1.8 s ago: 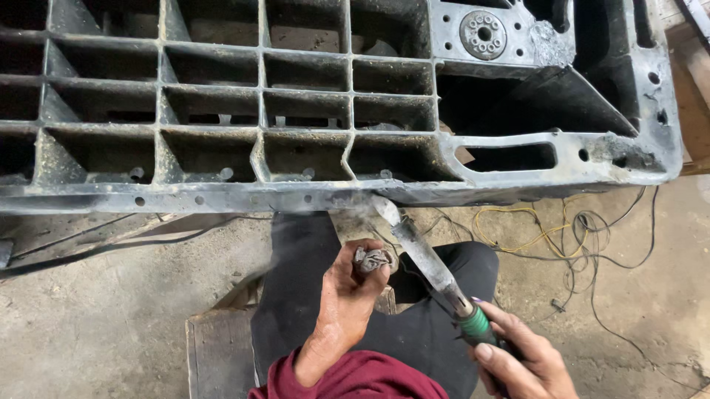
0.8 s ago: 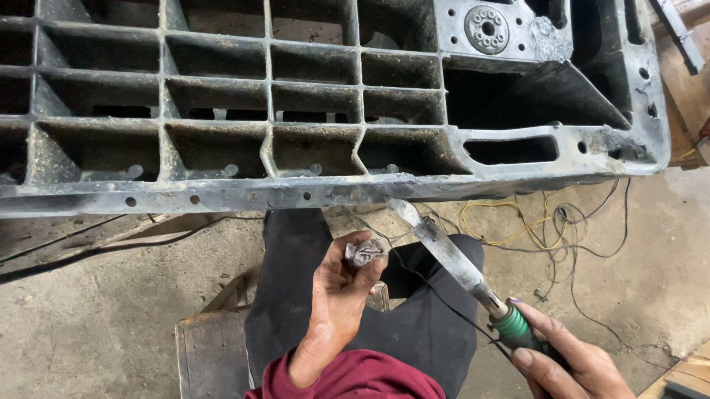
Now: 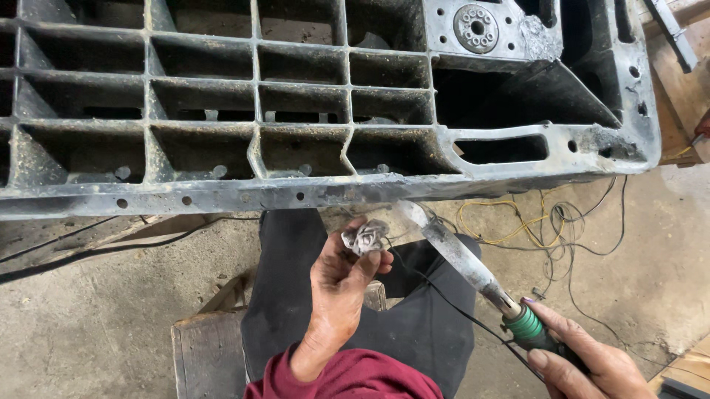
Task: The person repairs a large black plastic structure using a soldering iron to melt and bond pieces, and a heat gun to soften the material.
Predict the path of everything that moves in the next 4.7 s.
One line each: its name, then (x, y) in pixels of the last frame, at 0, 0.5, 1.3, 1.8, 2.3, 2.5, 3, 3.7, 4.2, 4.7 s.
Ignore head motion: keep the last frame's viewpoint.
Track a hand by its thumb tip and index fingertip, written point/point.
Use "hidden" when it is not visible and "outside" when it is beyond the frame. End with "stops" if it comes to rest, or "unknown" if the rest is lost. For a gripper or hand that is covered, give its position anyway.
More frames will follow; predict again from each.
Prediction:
green-handled soldering iron: (487, 285) (466, 300) (384, 304) (304, 322) (264, 343) (210, 353) (195, 337) (191, 339) (193, 321) (234, 318)
crumpled grey rag: (365, 237) (355, 214) (299, 220) (101, 260) (14, 313) outside outside outside outside outside
left hand: (375, 252)/(366, 222) (377, 211)/(375, 208) (297, 218)/(308, 221) (77, 268)/(87, 250) (1, 298)/(32, 287) outside outside outside outside outside
right hand: (535, 358)/(533, 310) (483, 376)/(485, 332) (379, 383)/(398, 334) outside/(331, 353) outside/(257, 380) outside/(207, 390) outside/(240, 362) outside/(223, 374) (211, 374)/(229, 349) (252, 380)/(259, 341)

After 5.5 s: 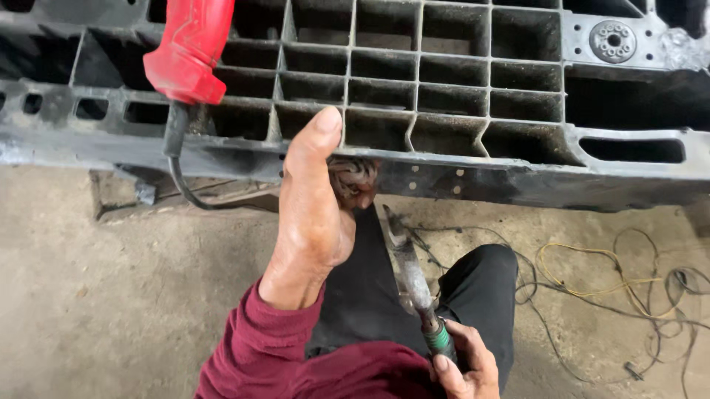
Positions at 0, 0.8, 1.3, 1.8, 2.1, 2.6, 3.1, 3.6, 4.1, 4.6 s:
green-handled soldering iron: (422, 297) (419, 295) (419, 299) (414, 296) (413, 285) (421, 279) (420, 279) (431, 295) (414, 292) (420, 286)
crumpled grey rag: (353, 177) (386, 296) (345, 262) (390, 304) (395, 312) hidden hidden hidden (385, 312) (393, 317)
left hand: (320, 118)/(359, 135) (390, 277)/(393, 274) (357, 265)/(346, 246) (390, 311)/(393, 290) (404, 324)/(413, 309) (405, 336)/(423, 325) (415, 342)/(424, 329) (417, 354)/(429, 336) (409, 355)/(411, 338) (418, 343)/(406, 335)
right hand: (438, 362)/(441, 329) (433, 350)/(443, 323) (430, 351)/(438, 324) (420, 345)/(430, 314) (425, 333)/(435, 303) (434, 326)/(442, 298) (434, 328)/(431, 298) (441, 324)/(434, 302) (432, 368)/(418, 327) (417, 332)/(401, 302)

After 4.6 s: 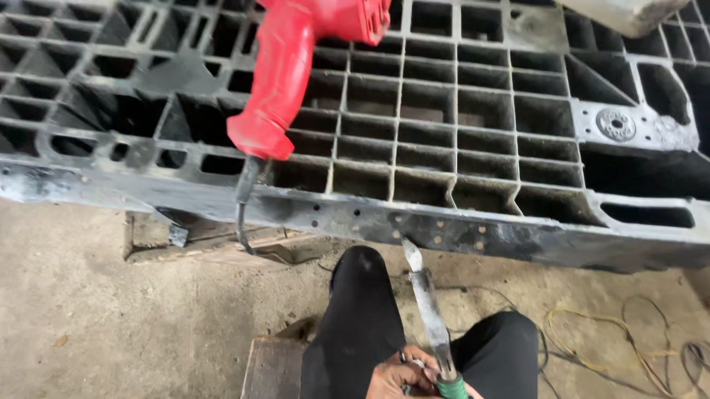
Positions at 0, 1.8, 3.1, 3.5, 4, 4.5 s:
green-handled soldering iron: (439, 338) (445, 347) (442, 351) (442, 358) stops
crumpled grey rag: (415, 368) hidden outside stops
left hand: (440, 398)/(428, 388) (448, 398)/(438, 386) outside outside outside outside
right hand: (435, 387)/(417, 354) (416, 377)/(412, 342) outside/(458, 391) outside/(454, 397) stops

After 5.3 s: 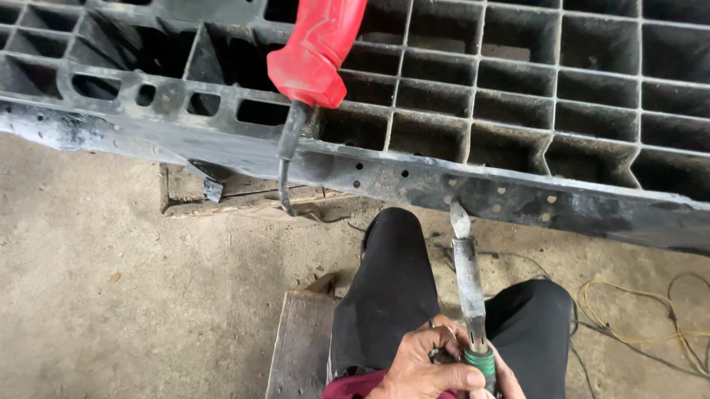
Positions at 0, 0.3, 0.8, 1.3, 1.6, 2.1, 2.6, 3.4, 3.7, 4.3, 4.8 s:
green-handled soldering iron: (474, 310) (475, 305) (510, 302) (507, 315) (484, 321) (497, 326) (482, 318) (470, 324) (467, 323) (478, 323) (514, 342)
crumpled grey rag: hidden hidden (419, 310) (392, 271) (390, 267) (393, 268) (397, 270) (394, 266) (395, 264) (407, 255) hidden
left hand: (476, 381)/(459, 369) (472, 369)/(463, 357) (429, 323)/(428, 296) (399, 280)/(391, 264) (398, 279)/(390, 259) (401, 280)/(392, 259) (404, 282)/(396, 260) (388, 277)/(391, 256) (379, 275)/(389, 251) (410, 268)/(405, 248) (437, 234)/(464, 217)
right hand: (465, 382)/(461, 336) (480, 380)/(486, 337) (541, 372)/(560, 326) (528, 396)/(540, 350) outside/(513, 358) outside/(526, 362) outside/(515, 354) outside/(494, 357) outside/(492, 358) outside/(505, 359) outside/(524, 373)

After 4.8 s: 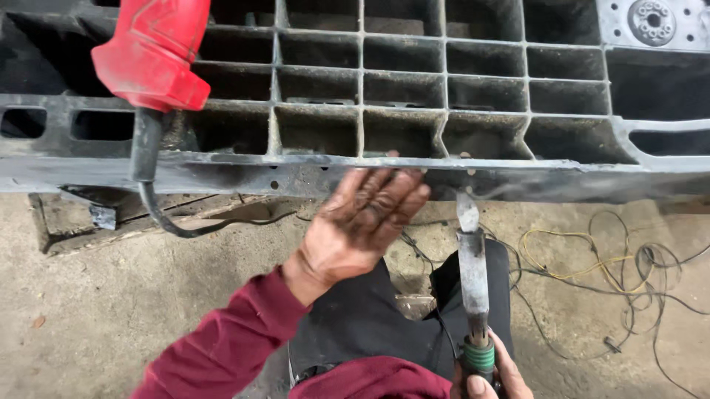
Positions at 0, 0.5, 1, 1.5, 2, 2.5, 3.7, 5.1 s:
green-handled soldering iron: (476, 305) (483, 296) (477, 298) (467, 302) (432, 304) (416, 297) (420, 302) (408, 306)
crumpled grey rag: hidden hidden hidden (384, 213) (377, 220) (363, 224) (347, 214) (349, 217)
left hand: (391, 210)/(417, 190) (387, 209)/(414, 193) (398, 210)/(402, 204) (361, 197)/(383, 203) (326, 199)/(390, 206) (326, 202)/(360, 218) (342, 224)/(341, 205) (347, 229)/(347, 211)
right hand: (474, 376)/(487, 333) (479, 370)/(489, 327) (477, 368)/(489, 325) (466, 376)/(477, 333) (451, 377)/(455, 334) (432, 372)/(438, 331) (444, 371)/(456, 329) (430, 379)/(435, 337)

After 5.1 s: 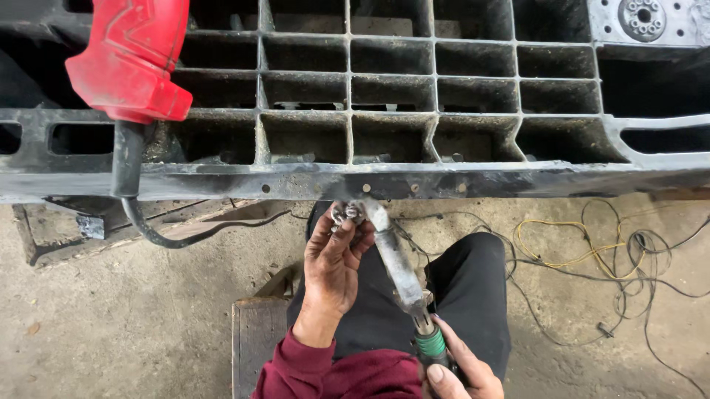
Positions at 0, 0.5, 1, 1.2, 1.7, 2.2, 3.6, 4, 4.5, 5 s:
green-handled soldering iron: (412, 297) (423, 295) (410, 298) (423, 293) (412, 298) (421, 294) (463, 290) (465, 290) (445, 277) (487, 300)
crumpled grey rag: (346, 214) (345, 218) (337, 215) (339, 218) (337, 219) (337, 220) (407, 192) (412, 208) (388, 231) (443, 253)
left hand: (345, 226)/(343, 208) (346, 230)/(342, 211) (339, 237)/(331, 205) (341, 235)/(334, 208) (336, 233)/(334, 212) (332, 237)/(332, 212) (404, 185)/(403, 184) (415, 206)/(418, 202) (391, 225)/(392, 217) (454, 249)/(449, 237)
right hand: (438, 367)/(441, 326) (437, 370)/(447, 325) (431, 372)/(437, 327) (436, 368)/(446, 324) (432, 372)/(439, 328) (434, 369)/(446, 323) (475, 361)/(479, 318) (480, 357)/(485, 314) (474, 351)/(465, 305) (495, 374)/(496, 327)

